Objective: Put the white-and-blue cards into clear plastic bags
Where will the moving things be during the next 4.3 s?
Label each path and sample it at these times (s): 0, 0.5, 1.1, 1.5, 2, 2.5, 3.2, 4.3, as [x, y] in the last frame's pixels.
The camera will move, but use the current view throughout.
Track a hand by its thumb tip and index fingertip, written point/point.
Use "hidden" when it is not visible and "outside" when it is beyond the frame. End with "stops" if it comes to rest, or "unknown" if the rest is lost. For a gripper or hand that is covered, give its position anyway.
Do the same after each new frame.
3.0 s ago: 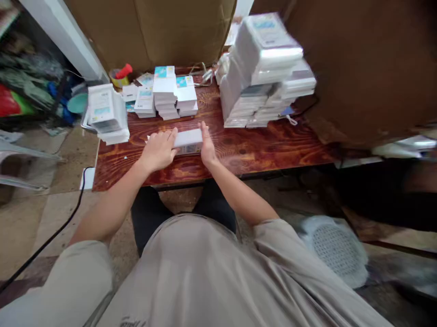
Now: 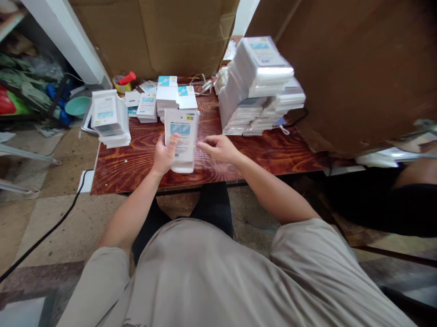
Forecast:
bundle of bagged cards: [182, 139] [201, 147] [239, 191] [359, 18] [292, 56] [294, 62] stops
yellow rubber band: [183, 134] [202, 141] [251, 188] hidden hidden hidden hidden hidden
smartphone: [280, 122] [280, 122] [280, 122] [280, 122] [280, 122] [281, 118] [304, 108] [307, 111]
left hand: [176, 135]/[176, 136] [198, 140]/[200, 139] [252, 180]/[242, 179] [205, 117]/[203, 128] [184, 161]/[179, 165] [162, 170]/[160, 172] [161, 173]/[159, 174] [163, 175]/[160, 176]
right hand: [198, 145]/[200, 150] [208, 141]/[208, 140] [267, 190]/[238, 175] [352, 49]/[334, 51] [297, 58]/[301, 62] [273, 123]/[274, 119] [308, 106]/[298, 109] [319, 114]/[299, 114]

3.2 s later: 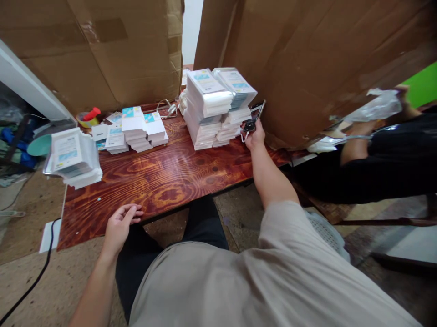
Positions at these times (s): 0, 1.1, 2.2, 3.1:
smartphone: [254, 119] [256, 121] [238, 132] hidden
left hand: [137, 205]/[138, 205] [140, 207]/[139, 207] [139, 208]/[140, 208] [124, 213]/[126, 211]
right hand: [257, 116]/[251, 120] [267, 121]/[252, 123] [238, 128]/[234, 130] [127, 123]/[136, 116]

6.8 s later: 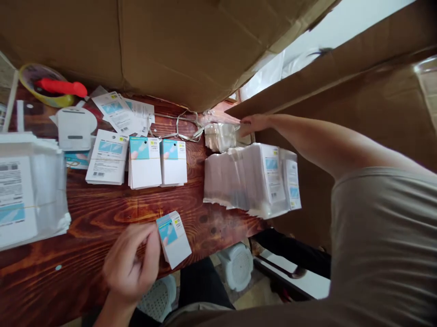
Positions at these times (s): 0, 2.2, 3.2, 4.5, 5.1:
stack of clear plastic bags: [224, 135] [254, 131] [195, 279] [115, 284] [119, 272]
left hand: [151, 235]/[154, 229] [233, 142]/[235, 127] [196, 261]/[185, 227] [109, 315]/[113, 294] [110, 275]/[104, 285]

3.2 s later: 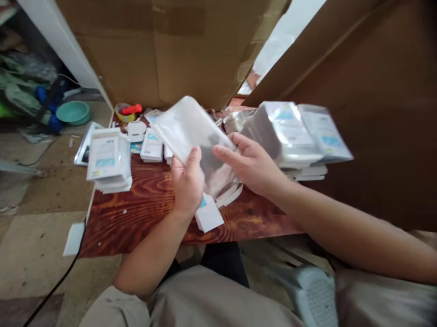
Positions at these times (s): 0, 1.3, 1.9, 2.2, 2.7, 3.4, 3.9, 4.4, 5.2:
stack of white-and-blue cards: [208, 212] [208, 212] [203, 212] [204, 227] [206, 271] [208, 238] [207, 272] [209, 307] [209, 307]
stack of clear plastic bags: [195, 145] [157, 224] [160, 219] [158, 245] [167, 314] stops
white-and-blue card: hidden hidden hidden hidden hidden hidden hidden [197, 225] [197, 254]
clear plastic bag: hidden hidden hidden hidden hidden hidden [155, 219] [152, 220] [148, 236]
left hand: [198, 147]/[193, 138] [153, 229]/[156, 229] [154, 217]/[151, 228] [171, 226]/[159, 216] [190, 221]/[194, 214] [206, 198]/[201, 203] [155, 219]/[139, 216] [152, 217]/[150, 217] [158, 220]/[157, 221]
right hand: [213, 146]/[219, 148] [168, 222]/[171, 227] [193, 217]/[206, 194] [195, 222]/[207, 198] [213, 238]/[211, 239] [222, 161]/[218, 158] [194, 224]/[197, 214] [199, 240]/[194, 228] [214, 242]/[214, 241]

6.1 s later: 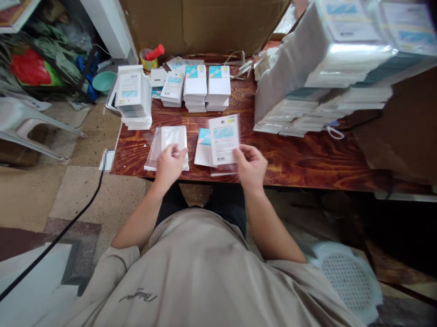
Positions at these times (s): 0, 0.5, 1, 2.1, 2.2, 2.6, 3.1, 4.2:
white-and-blue card: [224, 140] [237, 146] [237, 146] [237, 146] [237, 146] hidden hidden hidden
clear plastic bag: [224, 144] [237, 149] [237, 149] [237, 149] [237, 149] hidden hidden hidden
white-and-blue card: hidden [209, 145] [212, 145] [197, 150] [190, 147] [236, 139] [235, 145] [235, 145]
clear plastic bag: hidden [163, 145] [157, 134] [173, 135] [189, 149] [237, 142] [236, 147] [236, 147]
white-and-blue card: hidden hidden hidden hidden hidden [208, 147] [209, 146] [201, 166]
clear plastic bag: hidden hidden hidden hidden hidden [171, 148] [164, 140] [168, 134]
left hand: [186, 152]/[179, 149] [163, 150]/[158, 151] [156, 140]/[154, 143] [191, 147]/[185, 143] [200, 156]/[196, 150] [175, 150]/[161, 144] [163, 147]/[162, 148] [172, 128]/[169, 138]
right hand: [235, 150]/[236, 149] [206, 166]/[204, 158] [214, 161]/[212, 164] [208, 161]/[213, 168] [205, 163]/[214, 161] [245, 150]/[251, 148] [206, 169]/[205, 162] [220, 163]/[224, 178]

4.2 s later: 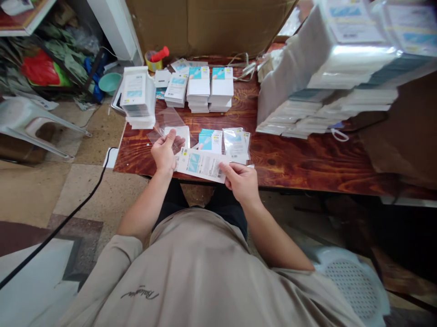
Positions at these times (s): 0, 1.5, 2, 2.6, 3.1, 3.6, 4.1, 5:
white-and-blue card: [202, 164] [183, 149] [238, 141] [239, 143] [239, 143] [239, 143] [239, 143] hidden
clear plastic bag: [171, 132] [185, 149] [238, 144] [240, 146] [240, 146] [240, 146] [240, 146] hidden
white-and-blue card: hidden hidden [210, 150] [207, 152] [224, 141] [208, 149] [204, 149] [238, 145]
clear plastic bag: hidden hidden [174, 147] [170, 142] [160, 126] [175, 136] [206, 152] [238, 148]
left hand: [174, 127]/[172, 137] [202, 155]/[199, 149] [176, 149]/[163, 143] [161, 143]/[162, 143] [164, 131]/[165, 138] [192, 139]/[188, 142] [210, 159]/[203, 159] [170, 139]/[169, 141]
right hand: [222, 162]/[225, 177] [201, 156]/[211, 158] [246, 148]/[253, 149] [210, 170]/[209, 170] [236, 149]/[232, 152] [227, 156]/[226, 162] [225, 156]/[228, 151] [211, 171]/[211, 170]

